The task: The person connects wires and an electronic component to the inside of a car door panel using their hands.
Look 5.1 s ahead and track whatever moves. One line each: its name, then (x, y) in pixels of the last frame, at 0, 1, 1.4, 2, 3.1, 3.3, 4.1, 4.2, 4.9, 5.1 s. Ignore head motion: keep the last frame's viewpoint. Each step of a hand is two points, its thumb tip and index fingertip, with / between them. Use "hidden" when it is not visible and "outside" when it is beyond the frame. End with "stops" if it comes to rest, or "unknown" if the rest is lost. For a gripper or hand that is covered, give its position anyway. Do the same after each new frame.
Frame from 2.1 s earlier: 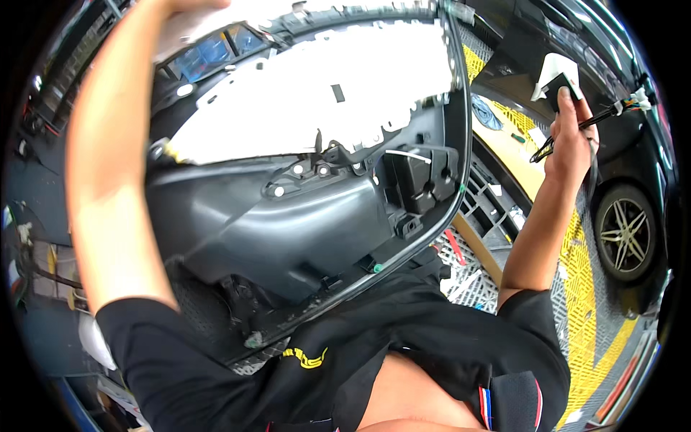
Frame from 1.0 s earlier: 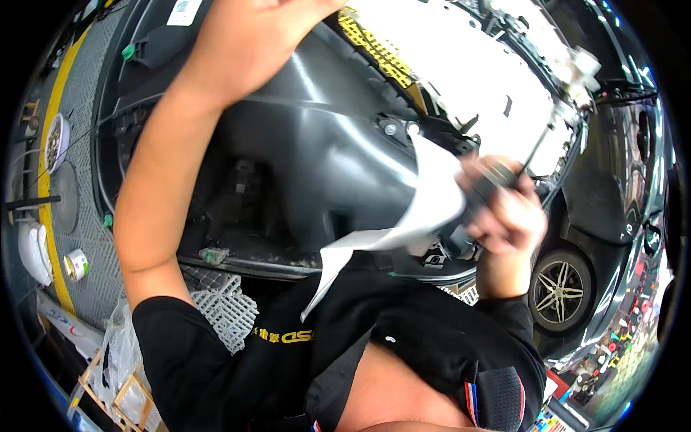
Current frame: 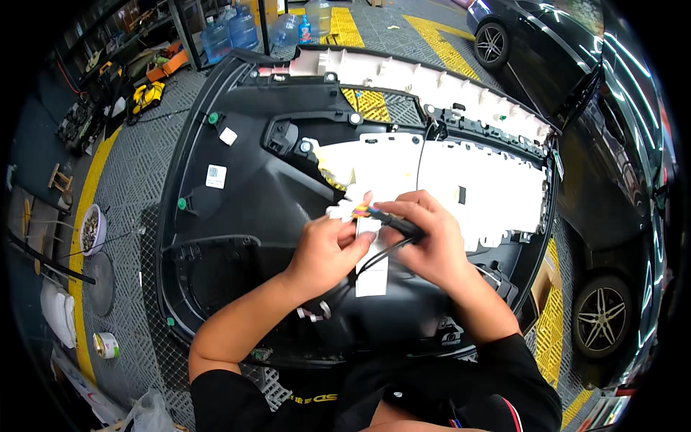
small black electronic module: (394, 230) (392, 236) (421, 218) (424, 204) (384, 183) (369, 186) (376, 191) (368, 197) (318, 206) (323, 211)
black wire bundle with white connectors: (394, 225) (388, 250) (446, 204) (450, 185) (439, 208) (444, 202) (434, 201) (426, 205) (452, 217) (456, 223)
white backing paper strip: (373, 254) (370, 214) (254, 157) hidden hidden hidden hidden hidden hidden hidden
left hand: (368, 238)/(366, 204) (355, 250)/(359, 194) (250, 174)/(207, 121) (347, 193)/(338, 154) (369, 211)/(363, 184) (368, 201)/(354, 162) (370, 210)/(358, 169) (366, 211)/(354, 186) (319, 194)/(316, 163) (322, 187)/(322, 160)
right hand: (390, 231)/(384, 207) (396, 251)/(387, 233) (408, 217)/(410, 211) (419, 181)/(414, 173) (396, 205)/(400, 195) (404, 191)/(403, 180) (395, 203)/(395, 190) (390, 211)/(394, 196) (440, 201)/(420, 189) (446, 208)/(428, 191)

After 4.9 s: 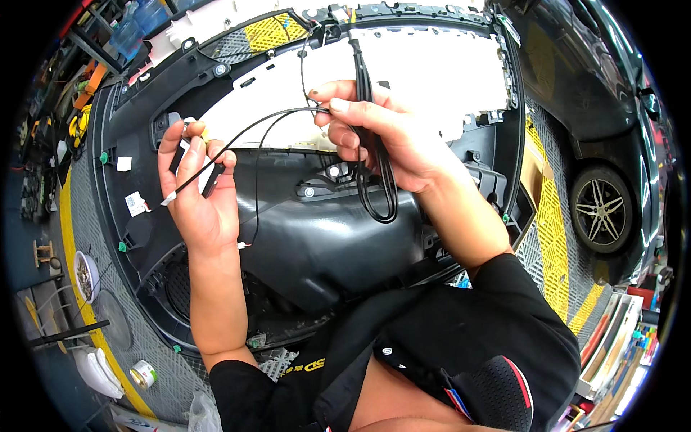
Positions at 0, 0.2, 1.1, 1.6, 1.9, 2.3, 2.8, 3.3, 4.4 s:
small black electronic module: (199, 167) (211, 169) (282, 188) (284, 199) (286, 202) (294, 197) hidden hidden hidden
black wire bundle with white connectors: (365, 119) (377, 125) (383, 159) (370, 193) (390, 179) (368, 178) (341, 194) (344, 106) (306, 191)
left hand: (192, 155)/(181, 124) (198, 145)/(189, 117) (327, 185)/(317, 158) (319, 188)/(311, 172) (325, 189)/(319, 179) (315, 193)/(330, 182) (288, 210)/(293, 174) (268, 194)/(289, 160) (250, 184)/(244, 161)
right hand: (338, 103)/(312, 97) (354, 110)/(327, 97) (338, 178)/(335, 163) (353, 192)/(331, 171) (350, 186)/(344, 174) (356, 177)/(355, 160) (337, 206)/(345, 185) (304, 156)/(309, 137) (315, 163)/(279, 162)

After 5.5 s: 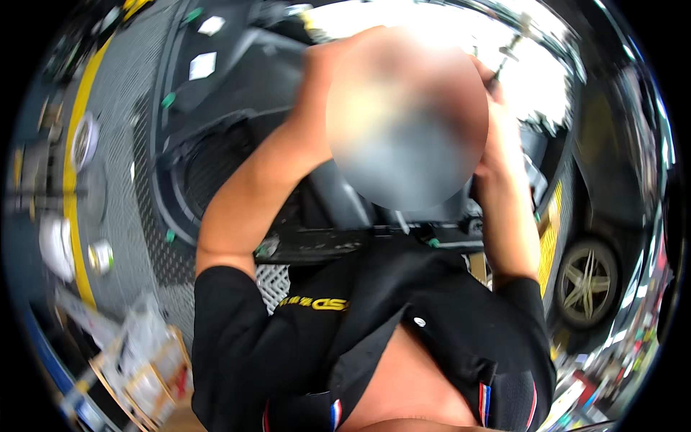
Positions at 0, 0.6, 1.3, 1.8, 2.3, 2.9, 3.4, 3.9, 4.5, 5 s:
small black electronic module: hidden (400, 75) hidden hidden (405, 105) (367, 84) (334, 69) (329, 64) (346, 66) (324, 83)
black wire bundle with white connectors: (491, 84) (467, 106) (466, 107) (450, 100) (475, 120) (438, 111) (470, 110) (418, 125) (542, 107) (527, 109)
left hand: (415, 88)/(411, 66) (431, 82)/(412, 73) (437, 91)/(439, 68) (433, 84)/(426, 83) (419, 99)/(422, 88) (401, 56)/(409, 57) (346, 21)/(358, 17) (328, 11)/(344, 13) (334, 8)/(357, 32) outside/(344, 17)
right hand: (450, 68)/(446, 64) (443, 96)/(445, 80) (452, 75)/(449, 84) (447, 93)/(456, 83) (467, 84)/(459, 88) (458, 114)/(447, 92) (453, 121)/(439, 84) (412, 148)/(398, 127) (599, 76)/(529, 23) (543, 67)/(523, 52)

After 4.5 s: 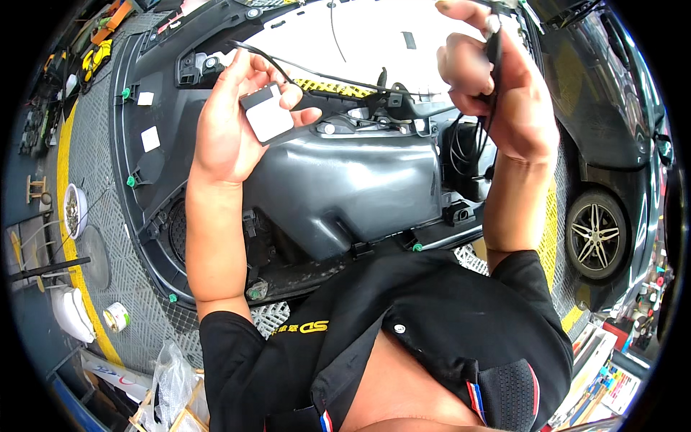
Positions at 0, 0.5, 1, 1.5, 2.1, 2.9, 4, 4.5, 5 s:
small black electronic module: (267, 113) (234, 157) (249, 149) (293, 149) (294, 147) (304, 148) (306, 161) (322, 173) (318, 109)
black wire bundle with white connectors: (486, 97) (473, 100) (375, 95) (359, 103) (358, 97) (346, 97) (348, 107) (377, 177) (383, 127)
left hand: (236, 56)/(266, 74) (145, 96)/(234, 77) (128, 133)/(255, 51) (305, 163)/(285, 30) (294, 157)/(293, 41) (315, 156)/(319, 79) (316, 172)/(309, 59) (319, 164)/(360, 40) (329, 150)/(305, 66)
right hand: (552, 37)/outside (481, 44)/(453, 33) (334, 123)/(323, 101) (320, 136)/(303, 111) (330, 133)/(316, 104) (313, 128)/(313, 114) (307, 137)/(315, 141) (311, 139)/(335, 161) (358, 84)/(322, 93)

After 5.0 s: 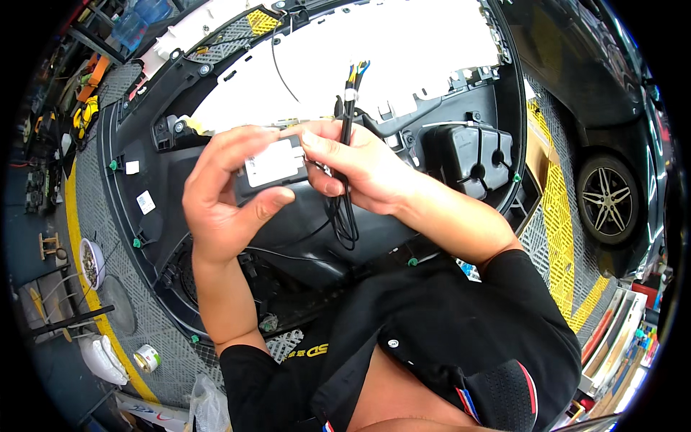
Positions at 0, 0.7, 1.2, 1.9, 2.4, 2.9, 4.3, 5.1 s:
small black electronic module: (272, 164) (196, 137) (214, 151) (233, 159) (286, 225) (304, 177) hidden (231, 149)
black wire bundle with white connectors: (343, 162) (313, 130) (287, 151) (302, 153) (315, 161) (373, 159) (353, 190) (285, 143)
left hand: (289, 201)/(252, 125) (183, 148)/(178, 103) (236, 135)/(238, 111) (270, 136)/(254, 131) (344, 236)/(354, 246) (318, 174)/(311, 125) (316, 183)/(310, 173) (262, 122)/(265, 114)
right hand: (307, 127)/(280, 141) (291, 154)/(279, 130) (270, 139)/(258, 143) (294, 136)/(301, 127) (339, 146)/(333, 135) (373, 151)/(367, 143) (342, 162)/(342, 163) (368, 53)/(345, 40)

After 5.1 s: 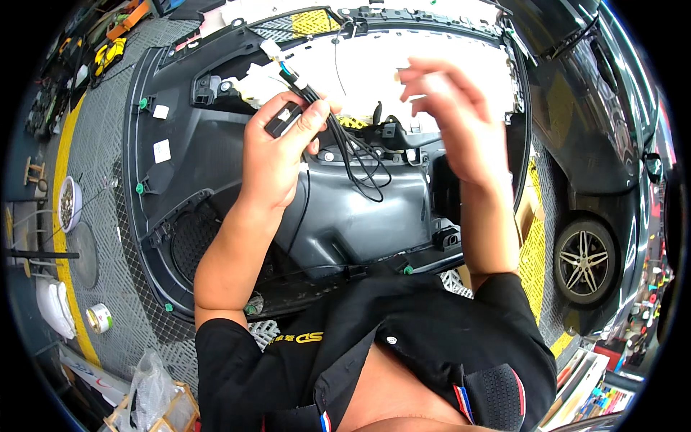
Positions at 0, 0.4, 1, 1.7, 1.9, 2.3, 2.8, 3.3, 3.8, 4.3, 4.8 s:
small black electronic module: (283, 119) (292, 123) (271, 109) (246, 109) (255, 113) (266, 116) (274, 120) (288, 117) (190, 98) (168, 112) (282, 170)
black wire bundle with white connectors: (335, 130) (346, 132) (357, 143) (315, 162) (315, 164) (320, 166) (331, 168) (334, 175) (315, 146) (344, 133) (376, 146)
left hand: (321, 104)/(324, 99) (327, 115)/(325, 102) (292, 90)/(293, 85) (206, 82)/(243, 81) (206, 88)/(246, 82) (219, 88)/(251, 83) (238, 87)/(268, 83) (263, 89)/(285, 73) (155, 97)/(172, 70) (150, 109)/(159, 87) (267, 156)/(262, 163)
right hand: (436, 80)/(417, 63) (314, 90)/(314, 72) (361, 62)/(341, 50) (289, 132)/(288, 127) (287, 137)/(292, 129) (290, 139)/(300, 131) (293, 144)/(307, 123) (301, 153)/(309, 115) (296, 188)/(273, 146) (416, 173)/(396, 160) (449, 124)/(420, 120)

